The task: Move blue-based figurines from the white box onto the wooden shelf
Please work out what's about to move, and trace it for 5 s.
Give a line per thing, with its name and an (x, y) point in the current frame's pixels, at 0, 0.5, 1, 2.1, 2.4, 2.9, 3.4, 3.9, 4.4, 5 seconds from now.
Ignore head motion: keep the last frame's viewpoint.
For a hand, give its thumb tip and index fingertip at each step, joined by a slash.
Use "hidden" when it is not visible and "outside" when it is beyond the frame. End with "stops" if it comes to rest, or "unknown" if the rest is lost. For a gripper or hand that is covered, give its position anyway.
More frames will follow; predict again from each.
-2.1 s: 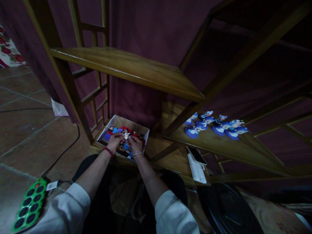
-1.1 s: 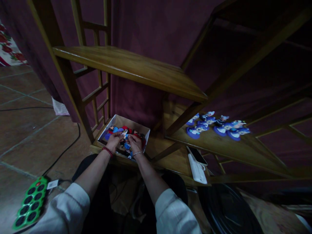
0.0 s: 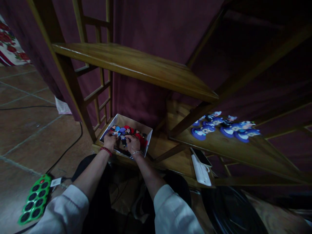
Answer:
small white and blue figurine: (122, 137) hidden hidden (128, 137) (130, 137) (136, 140) (141, 147) (143, 147) (143, 145) (142, 147)
left hand: (118, 133)/(115, 133) (118, 133)/(114, 133) (122, 136)/(120, 134) (127, 137)/(125, 135) (131, 137)/(130, 135) (135, 141)/(133, 141) (134, 154)/(137, 153) (137, 157)/(137, 155) (137, 157)/(138, 153) (134, 149)/(136, 150)
right hand: (127, 139)/(124, 137) (125, 141)/(124, 137) (124, 140)/(124, 134) (135, 141)/(133, 138) (133, 139)/(133, 136) (136, 142)/(136, 140) (140, 148)/(141, 145) stops

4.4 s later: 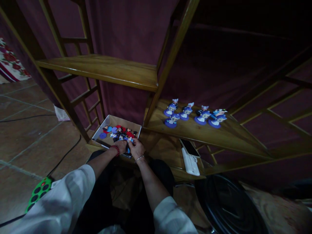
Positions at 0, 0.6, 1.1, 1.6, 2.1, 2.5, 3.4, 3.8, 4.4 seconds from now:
round light blue figurine base: hidden (124, 147) (120, 140) (122, 143) stops
left hand: (127, 152)/(127, 148) (123, 145)/(125, 145) (119, 140)/(119, 138) (123, 143)/(122, 140) (121, 141)/(121, 139) (120, 141)/(121, 139) (121, 143)/(123, 139) (121, 145)/(123, 139) (121, 146)/(122, 142)

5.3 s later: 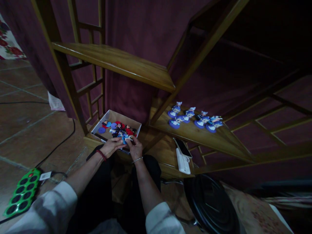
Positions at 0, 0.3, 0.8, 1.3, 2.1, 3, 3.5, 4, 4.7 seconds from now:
small white and blue figurine: (128, 138) (127, 138) (127, 138) (127, 138) (127, 140) (127, 140) (125, 140) (135, 141) (156, 152)
round light blue figurine base: (124, 140) (124, 140) (124, 141) (124, 140) (125, 142) (125, 143) (125, 144) (135, 145) (155, 156)
left hand: (124, 141)/(125, 140) (124, 141)/(124, 140) (124, 141)/(125, 140) (124, 141)/(125, 139) (124, 143)/(126, 141) (124, 144)/(125, 142) (123, 144)/(124, 141) (132, 145)/(133, 140) (156, 160)/(154, 150)
right hand: (127, 140)/(129, 136) (126, 140)/(128, 136) (126, 140)/(127, 136) (127, 139)/(128, 135) (127, 142)/(126, 138) (127, 142)/(127, 137) (128, 145)/(128, 138) (137, 148)/(138, 140) (153, 160)/(157, 147)

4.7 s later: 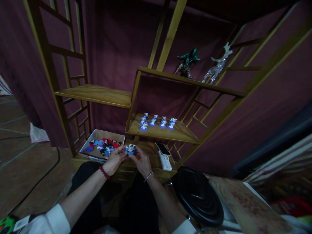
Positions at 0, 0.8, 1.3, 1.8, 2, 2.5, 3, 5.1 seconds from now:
small white and blue figurine: (131, 149) (157, 148) (174, 141) (182, 135) (182, 134) (181, 131) (181, 129) (180, 128)
round light blue figurine base: (131, 151) (157, 149) (174, 143) (182, 137) (183, 135) (182, 132) (181, 130) (181, 129)
left hand: (129, 152)/(129, 147) (154, 152)/(156, 146) (168, 146)/(176, 142) (177, 139)/(182, 136) (177, 138)/(181, 136) (180, 139)/(183, 137) (182, 138)/(182, 134) (184, 136)/(184, 135)
right hand: (130, 155)/(132, 146) (156, 153)/(158, 147) (173, 146)/(174, 142) (181, 139)/(182, 136) (181, 137)/(183, 135) (181, 133)/(182, 131) (181, 131)/(182, 129) (185, 126)/(183, 123)

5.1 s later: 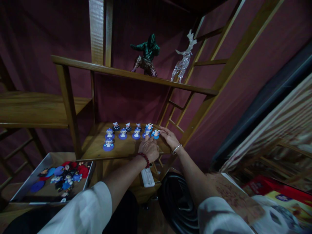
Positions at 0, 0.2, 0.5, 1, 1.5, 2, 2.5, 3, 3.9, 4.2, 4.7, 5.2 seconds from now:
left hand: (158, 146)/(158, 145) (159, 146)/(159, 146) (158, 146)/(157, 144) (158, 146)/(156, 143) (159, 146)/(156, 143) (159, 146)/(156, 142) (159, 146)/(157, 144) (159, 146)/(157, 143) (157, 146)/(156, 145) (157, 147)/(156, 146) (154, 152)/(154, 151) (143, 157)/(147, 152)
right hand: (159, 132)/(158, 128) (160, 127)/(158, 126) (160, 124)/(156, 127) (159, 125)/(156, 128) (154, 127)/(153, 125) (152, 128)/(151, 126) (152, 128)/(153, 126) (153, 127)/(153, 125) (158, 134)/(156, 132) (160, 133)/(160, 130) (163, 136)/(162, 135) (152, 142)/(149, 140)

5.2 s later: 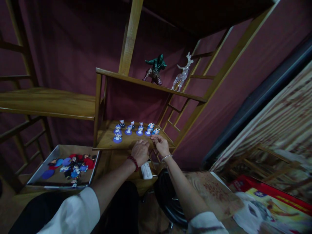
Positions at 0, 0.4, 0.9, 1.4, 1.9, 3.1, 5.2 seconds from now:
left hand: (147, 149)/(150, 146) (141, 153)/(146, 147) (132, 158)/(139, 153) (113, 169)/(118, 165) (90, 180)/(96, 175) (66, 174)/(70, 171) (75, 165)/(76, 163)
right hand: (154, 138)/(152, 137) (145, 141)/(142, 139) (137, 150)/(132, 147) (119, 164)/(112, 158) (96, 174)/(89, 170) (80, 173)/(75, 167) (78, 162)/(81, 160)

